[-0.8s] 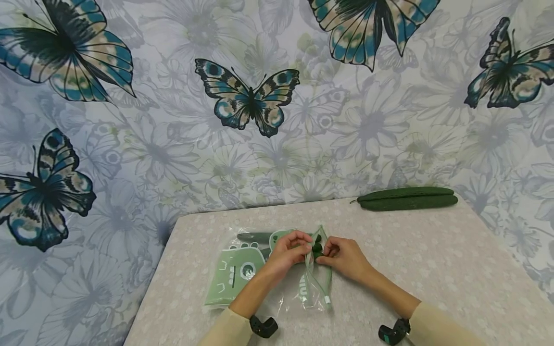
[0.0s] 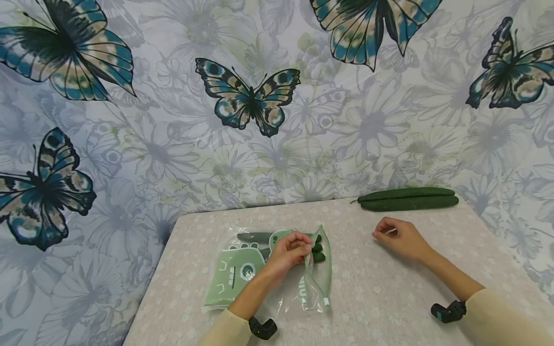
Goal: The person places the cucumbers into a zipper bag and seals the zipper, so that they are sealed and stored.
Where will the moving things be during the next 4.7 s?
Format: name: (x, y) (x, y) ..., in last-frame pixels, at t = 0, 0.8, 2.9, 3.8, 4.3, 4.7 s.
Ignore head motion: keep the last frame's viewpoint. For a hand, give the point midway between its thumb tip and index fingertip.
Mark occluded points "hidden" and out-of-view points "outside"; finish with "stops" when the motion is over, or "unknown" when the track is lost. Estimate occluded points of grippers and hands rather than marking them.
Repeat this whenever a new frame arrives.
green cucumber: (409, 203) (406, 204) hidden (417, 228) (402, 245) (379, 255)
right hand: (367, 234) (433, 198) unknown

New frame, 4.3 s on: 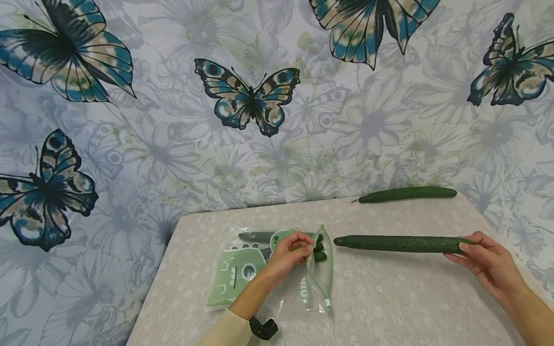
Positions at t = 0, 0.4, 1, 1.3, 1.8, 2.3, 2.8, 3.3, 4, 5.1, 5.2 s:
green cucumber: (403, 244) (380, 255) (348, 261) (330, 264) (308, 268) (295, 271) stops
right hand: (457, 246) (433, 252) (395, 254) (373, 256) (342, 257) (323, 262) (320, 263) (322, 261) (313, 260) (383, 214) (394, 203)

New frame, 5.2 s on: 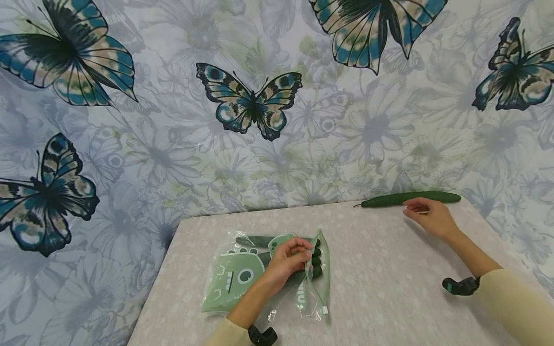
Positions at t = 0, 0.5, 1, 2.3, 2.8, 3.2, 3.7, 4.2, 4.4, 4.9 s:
curved green cucumber with stem: (410, 197) (409, 197) (410, 199) (417, 215) (420, 218) (415, 222) (409, 244) (379, 262) (363, 266) (332, 275)
right hand: (396, 208) (428, 190) (445, 199) (456, 232) (462, 235) (467, 239) (467, 257) (437, 263) (422, 264) (382, 266)

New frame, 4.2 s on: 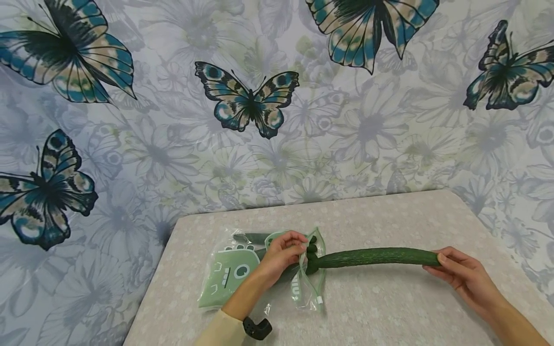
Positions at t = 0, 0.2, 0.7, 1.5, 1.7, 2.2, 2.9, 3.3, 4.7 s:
curved green cucumber with stem: (373, 256) (356, 260) (324, 269) (303, 274) (303, 279) (299, 287) (271, 289) (273, 289) (256, 294)
left hand: (300, 244) (300, 244) (300, 245) (301, 247) (302, 248) (302, 250) (302, 251) (303, 251) (307, 257)
right hand: (430, 258) (415, 259) (377, 261) (343, 263) (339, 267) (333, 273) (311, 278) (314, 281) (323, 274)

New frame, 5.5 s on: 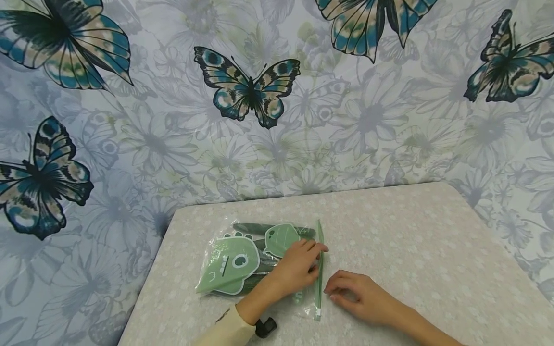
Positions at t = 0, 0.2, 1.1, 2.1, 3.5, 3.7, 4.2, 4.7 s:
left hand: (315, 257) (308, 258) (294, 306) (299, 298) (301, 307) (301, 306) (306, 300) (318, 290)
right hand: (322, 296) (317, 304) (317, 304) (310, 296) (315, 266) (315, 259) (315, 243) (314, 223)

